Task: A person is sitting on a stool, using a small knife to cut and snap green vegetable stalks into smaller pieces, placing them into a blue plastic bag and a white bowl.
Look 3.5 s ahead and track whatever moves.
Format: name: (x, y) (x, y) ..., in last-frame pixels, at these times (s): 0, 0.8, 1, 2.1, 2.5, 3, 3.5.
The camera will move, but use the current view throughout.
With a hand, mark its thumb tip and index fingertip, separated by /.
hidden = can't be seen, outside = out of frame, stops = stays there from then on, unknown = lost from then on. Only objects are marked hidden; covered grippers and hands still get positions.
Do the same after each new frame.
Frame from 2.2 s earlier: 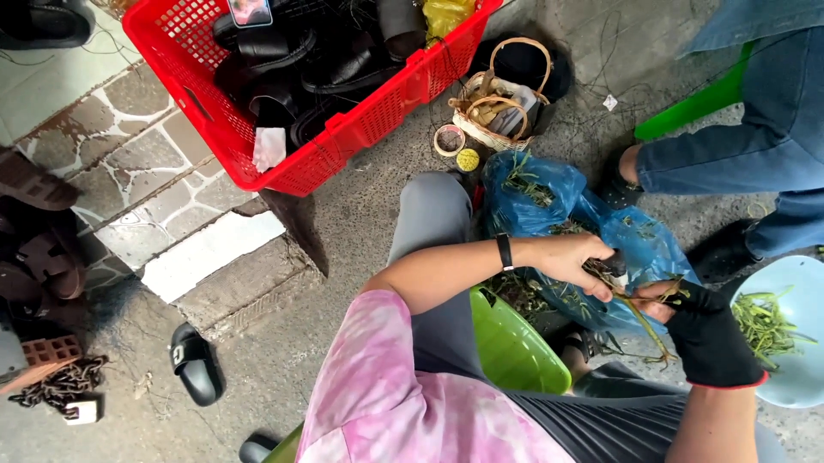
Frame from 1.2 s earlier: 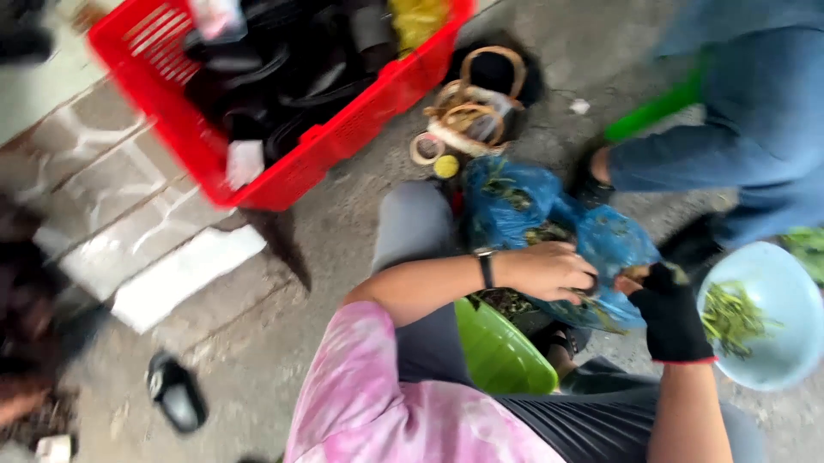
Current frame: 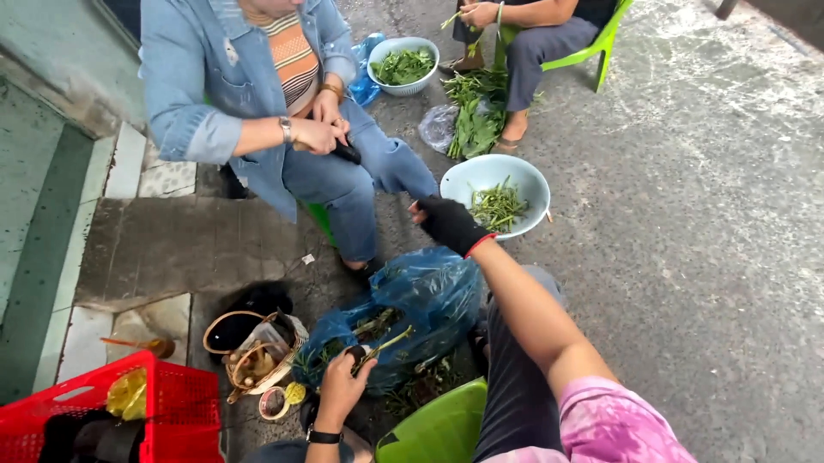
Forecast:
green vegetable stalk: (386, 343) (390, 380) (386, 380) (381, 373) (380, 377) (378, 375) (367, 374)
small black-handled knife: (359, 355) (363, 389) (363, 390) (343, 395) (350, 394) (338, 399) (340, 391)
left hand: (375, 361)/(357, 374) (384, 392)/(377, 387) (384, 392)/(376, 387) (370, 395)/(363, 390) (371, 393)/(363, 388) (368, 396)/(362, 399) (360, 389)/(352, 386)
right hand: (420, 217)/(415, 211) (413, 380)/(390, 365) (401, 378)/(385, 356) (406, 364)/(404, 351) (398, 376)/(395, 363) (399, 373)/(397, 363) (387, 364)/(381, 356)

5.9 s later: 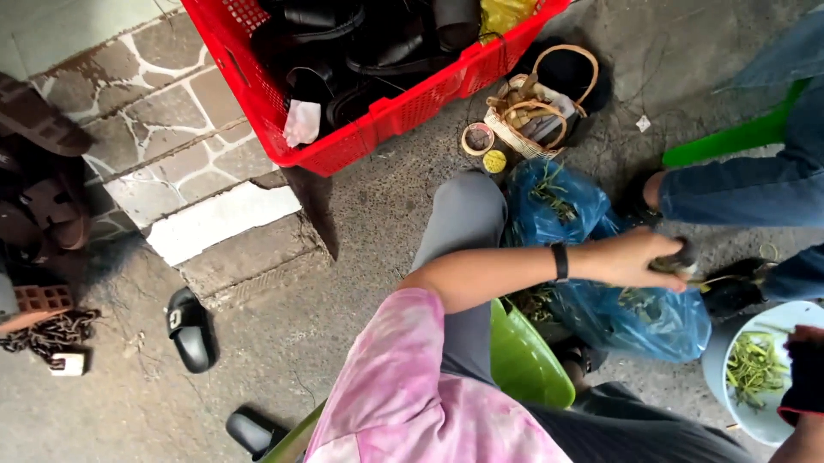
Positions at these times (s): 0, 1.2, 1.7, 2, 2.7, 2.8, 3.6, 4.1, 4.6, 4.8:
green vegetable stalk: (682, 278) (666, 288) (660, 285) (661, 284) (659, 287) (656, 286) (651, 289) (645, 275) (663, 277) (672, 296)
small black-handled knife: (678, 258) (673, 271) (668, 268) (668, 269) (666, 272) (664, 272) (646, 274) (648, 258) (666, 257) (675, 232)
left hand: (677, 291)/(664, 281) (662, 299)/(656, 284) (657, 297)/(647, 281) (658, 297)/(651, 281) (656, 298)/(646, 283) (654, 298)/(646, 283) (648, 295)/(642, 283) (644, 284)/(634, 273) (661, 297)/(640, 265) (658, 285)/(679, 246)
right hand: (793, 339)/(794, 325) (775, 363)/(769, 346) (772, 362)/(764, 345) (766, 361)/(756, 347) (766, 362)/(764, 350) (767, 362)/(763, 349) outside (803, 316)/(794, 311) (675, 295)/(677, 281) (702, 319)/(722, 299)

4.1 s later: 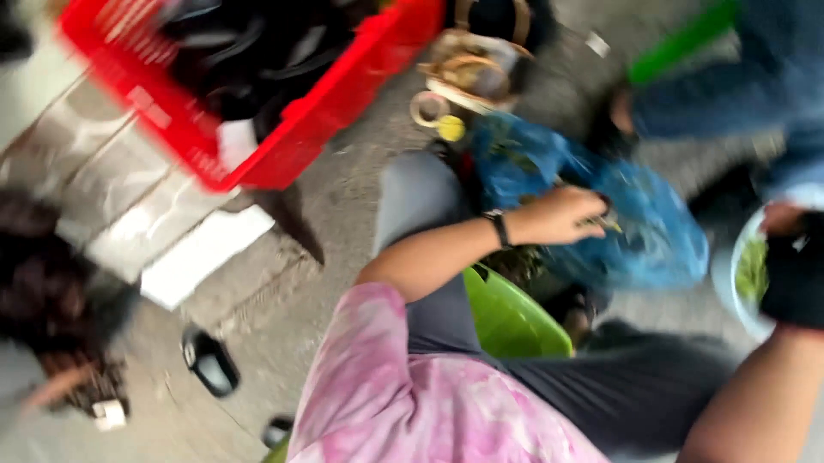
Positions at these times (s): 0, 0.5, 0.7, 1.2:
green vegetable stalk: (603, 224) (616, 223) (628, 242) (652, 239)
small black-handled knife: (601, 206) (614, 203) (614, 175) (601, 197)
left hand: (604, 234)/(591, 224) (616, 245)/(591, 216) (606, 235)/(624, 188) (604, 232)/(571, 200)
right hand: (788, 224)/(778, 221) (633, 238)/(632, 224) (665, 258)/(681, 232) (720, 252)/(724, 247)

